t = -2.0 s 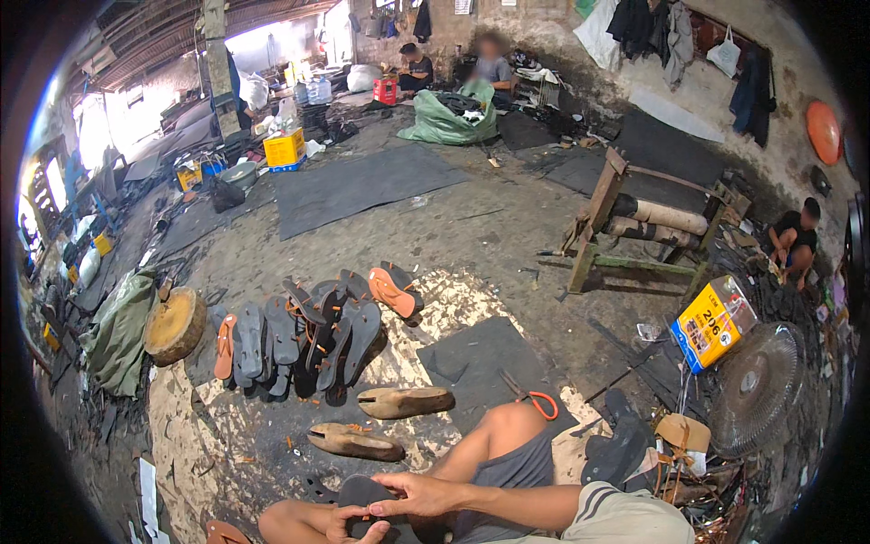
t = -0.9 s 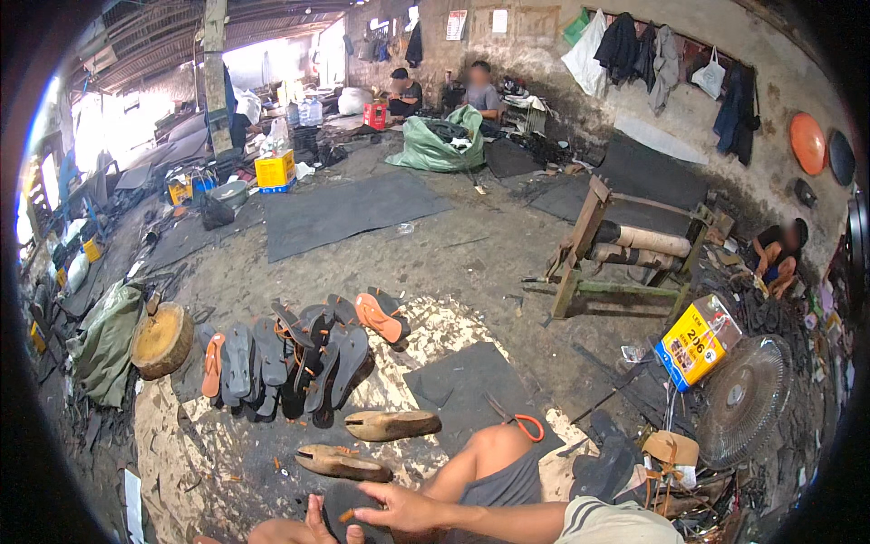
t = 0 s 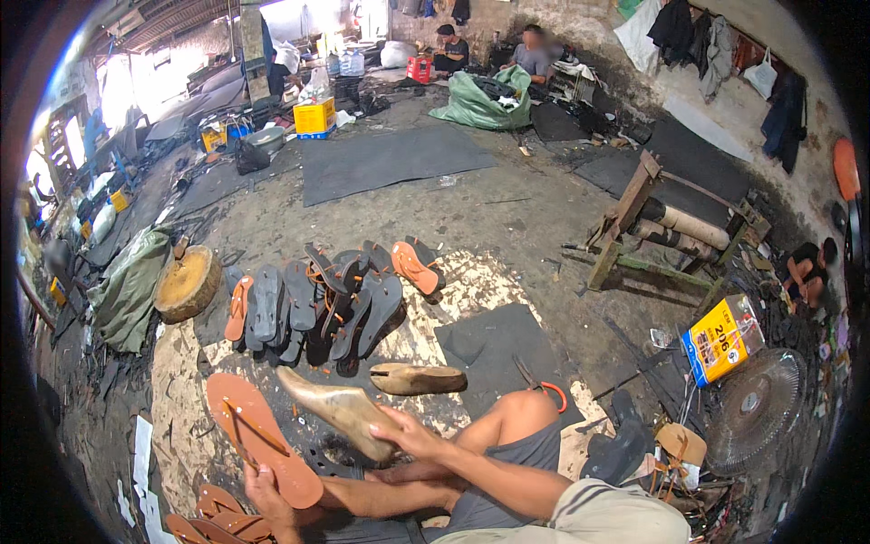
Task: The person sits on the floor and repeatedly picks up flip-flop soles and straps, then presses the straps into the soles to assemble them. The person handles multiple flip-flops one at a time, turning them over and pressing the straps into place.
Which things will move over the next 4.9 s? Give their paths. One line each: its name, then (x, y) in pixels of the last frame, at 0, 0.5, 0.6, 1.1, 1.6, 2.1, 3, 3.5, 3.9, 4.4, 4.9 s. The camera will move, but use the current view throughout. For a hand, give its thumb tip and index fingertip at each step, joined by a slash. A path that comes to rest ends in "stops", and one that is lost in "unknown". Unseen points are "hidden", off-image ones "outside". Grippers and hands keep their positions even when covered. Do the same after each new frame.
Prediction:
wooden shoe last: (343, 411) (327, 442) (331, 434) (319, 429) (356, 499) (347, 514) (392, 523) (314, 482) (321, 457) (328, 436) (333, 422)
orange flip-flop with black sole: (262, 438) (263, 373) (295, 410) (290, 416) (369, 485) (363, 501) (377, 512) (339, 460) (341, 407) (319, 393) (217, 479)
left hand: (262, 465)/(259, 446) (305, 461)/(286, 438) (300, 464)/(286, 426) (254, 420)/(245, 393) (352, 503)/(300, 475) (351, 519)/(299, 495) outside/(385, 539) (297, 508)/(301, 438) (344, 464)/(329, 430) (336, 466)/(274, 427) (193, 472)/(188, 469)
right hand: (372, 430)/(371, 409) (373, 492)/(375, 448) (374, 487)/(378, 441) (363, 490)/(364, 446) (370, 473)/(355, 464) (408, 523)/(400, 534) (364, 447)/(353, 471) (388, 479)/(342, 498) (382, 471)/(373, 424) (356, 461)/(359, 405) (345, 421)/(349, 410)

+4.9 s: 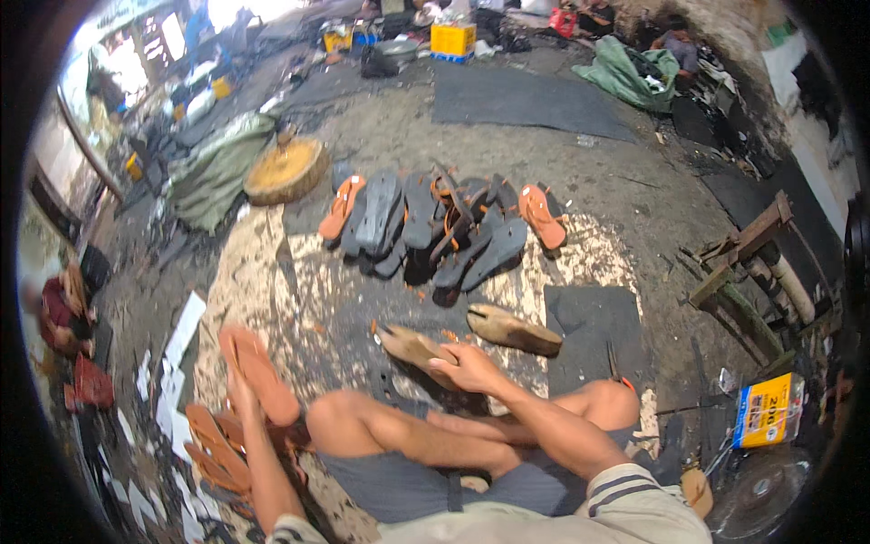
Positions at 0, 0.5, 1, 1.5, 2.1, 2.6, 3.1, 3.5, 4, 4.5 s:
wooden shoe last: (416, 351) (436, 351) (436, 351) (436, 351) (436, 351) (410, 391) (381, 384) (386, 370) (426, 479) (464, 469)
orange flip-flop with black sole: (260, 374) (285, 375) stops
orange flip-flop with black sole: (453, 192) (453, 189) (460, 456) (452, 465) (389, 383) (324, 332) (338, 361) (353, 357) (444, 461) (463, 436)
left hand: (237, 363)/(232, 358) (257, 383)/(249, 363) (447, 437)/(448, 419) (455, 462)/(447, 446) (421, 419)/(389, 377) (327, 362)/(330, 358) (270, 358)/(296, 308) (377, 373)/(325, 341) (408, 514)/(378, 439) (479, 524)/(416, 426)
right hand: (430, 353)/(435, 342) (462, 228)/(461, 226) (466, 427)/(458, 404) (461, 449)/(450, 424) (442, 342)/(449, 321) (450, 437)/(444, 402) (421, 436)/(435, 391) (424, 432)/(433, 384) (485, 487)/(486, 511) (488, 389)/(450, 403)

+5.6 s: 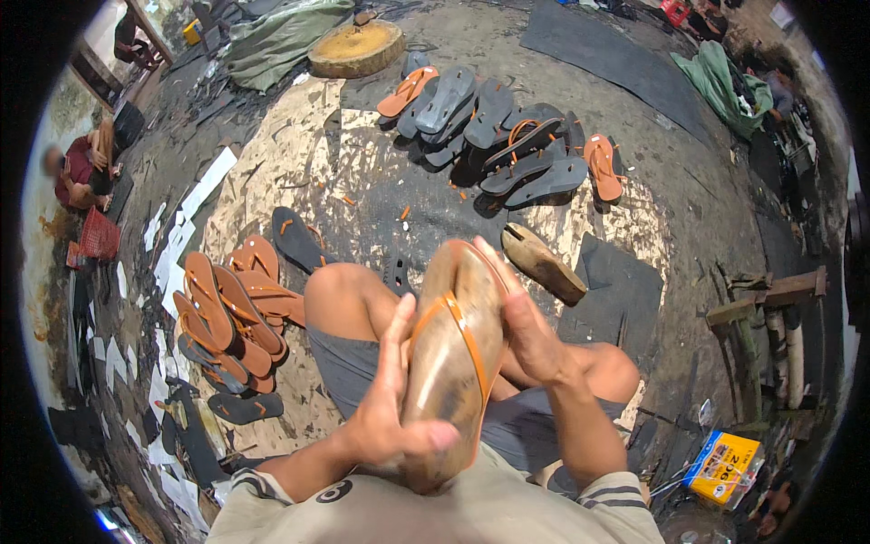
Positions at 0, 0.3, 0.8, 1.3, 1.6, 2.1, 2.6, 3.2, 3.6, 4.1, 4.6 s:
wooden shoe last: (449, 367) (440, 303) (405, 255) (381, 222) (458, 253) (498, 239) stops
wooden shoe last: (544, 264) (544, 264) (544, 264) (544, 264) (544, 264) (544, 264) (544, 264) (544, 264) (544, 264) (532, 242) (442, 272)
orange flip-flop with black sole: (473, 347) (460, 281) (458, 240) (345, 180) (261, 261) (281, 255) stops
orange flip-flop with black sole: (604, 167) (604, 167) (604, 167) (604, 167) (604, 167) (605, 158) (482, 246) (440, 370) (445, 285) (376, 224) (404, 236)
left hand: (451, 427)/(400, 291) (400, 297)/(433, 224) (452, 330)/(427, 260) (312, 191)/(358, 173) (219, 232)/(212, 228) (233, 257)/(235, 245) (473, 209)/(466, 177) (420, 328)/(418, 297) (434, 346)/(424, 280) (365, 249)/(373, 246) (374, 259)/(390, 229)
right hand: (504, 300)/(464, 272) (502, 372)/(430, 334) (464, 320)/(478, 279) (425, 275)/(433, 252) (468, 244)/(470, 244) (605, 177)/(616, 181) (503, 348)/(514, 322) (448, 344)/(464, 302) (474, 265)/(465, 245) (531, 276)/(541, 256) (444, 347)/(487, 294)

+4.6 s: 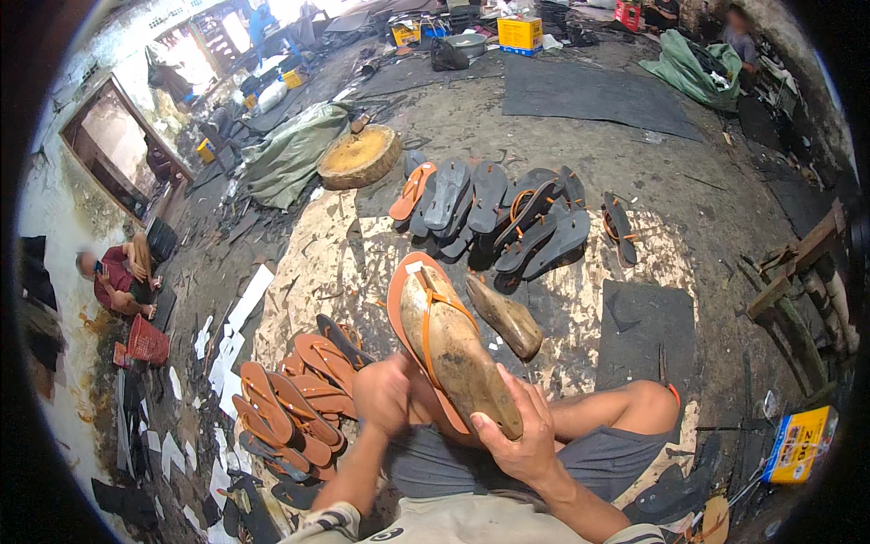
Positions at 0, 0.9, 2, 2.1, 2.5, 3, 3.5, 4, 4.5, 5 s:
wooden shoe last: (459, 356) (456, 452) hidden hidden (401, 328) (577, 323) (577, 323) (577, 323) (577, 323) (568, 321)
orange flip-flop with black sole: (421, 333) (473, 439) (482, 332) (484, 333) (350, 331) (332, 358) stops
orange flip-flop with black sole: (559, 242) (559, 242) (559, 242) (559, 242) (559, 242) (559, 242) (576, 213) (502, 440) (503, 424) (445, 339)
left hand: (402, 355)/(413, 327) (453, 469)/(439, 417) (488, 404)/(469, 350) (491, 407)/(460, 348) (350, 381)/(370, 313) (256, 368)/(243, 358) (352, 335)/(347, 311) (489, 441)/(497, 418) (478, 404)/(455, 361) (441, 370)/(440, 351)
right hand: (474, 418)/(502, 367) (491, 458)/(468, 470) (507, 407)/(510, 363) (502, 402)/(510, 360) (459, 407)/(500, 326) (587, 288)/(592, 300) (592, 215)/(602, 200) (501, 422)/(500, 404) (512, 395)/(514, 383) (574, 335)/(587, 312)

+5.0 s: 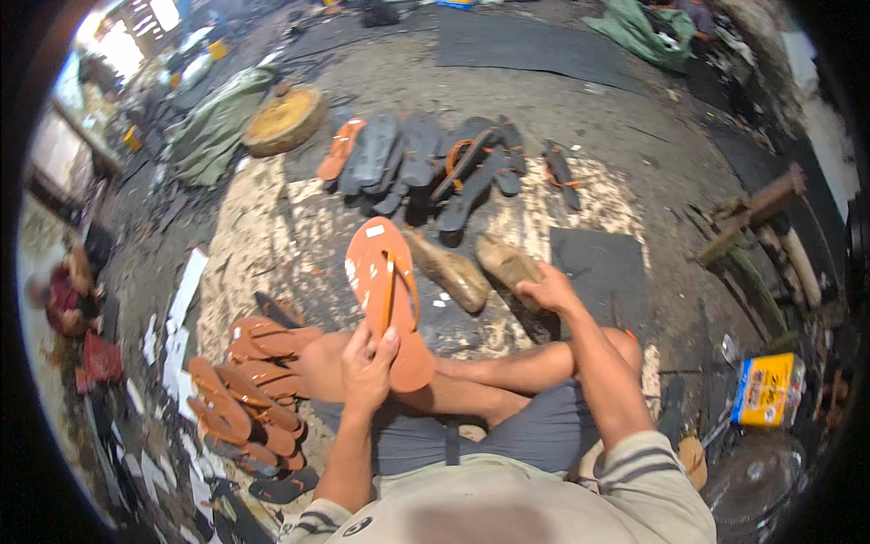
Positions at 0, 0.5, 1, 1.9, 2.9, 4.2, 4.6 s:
wooden shoe last: (515, 271) (433, 316) (413, 333) (409, 419) hidden (554, 285) (554, 285)
orange flip-flop with black sole: (389, 302) (384, 291) (378, 312) (422, 395) (419, 297) (266, 351) (266, 351)
orange flip-flop with black sole: (561, 175) (561, 175) (561, 175) (561, 175) (561, 175) (504, 193) (445, 382)
left hand: (389, 337)/(385, 315) (390, 332)/(392, 310) (339, 294)/(346, 257) (369, 470)/(377, 380) (456, 395)/(390, 325) (309, 293)/(309, 271) (436, 365)/(423, 329)
right hand: (523, 285)/(534, 261) (450, 377)/(471, 325) (433, 390)/(456, 346) (490, 419)/(475, 447) (449, 371)/(457, 337) (498, 228)/(492, 230) (460, 385)/(456, 356)

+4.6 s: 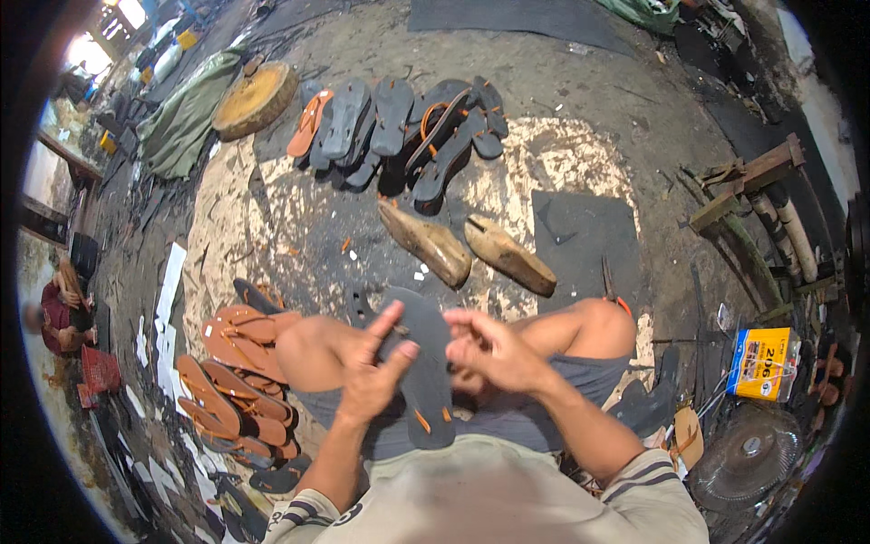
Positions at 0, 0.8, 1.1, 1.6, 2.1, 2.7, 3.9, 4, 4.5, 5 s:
wooden shoe last: (511, 256) (511, 256) (489, 253) (384, 316) (334, 359) (425, 408) (388, 423) (343, 386) hidden hidden
orange flip-flop with black sole: (421, 367) (415, 319) (352, 297) (330, 294) (312, 343) (413, 378) (418, 388) (375, 345) (373, 283) (387, 267)
left hand: (414, 346)/(398, 309) (437, 363)/(399, 310) (355, 321)/(351, 294) (361, 347)/(352, 293) (258, 278)/(278, 231) (465, 462)/(404, 401) (418, 443)/(375, 370) (346, 419)/(335, 332) (398, 341)/(374, 287) (416, 343)/(364, 276)
right hand: (440, 367)/(436, 334) (462, 265)/(471, 239) (494, 268)/(503, 244) (418, 365)/(441, 311) (414, 388)/(429, 339) (461, 303)/(422, 320) (446, 309)/(417, 277) (443, 331)/(400, 325) (429, 373)/(432, 294) (416, 341)/(436, 285)

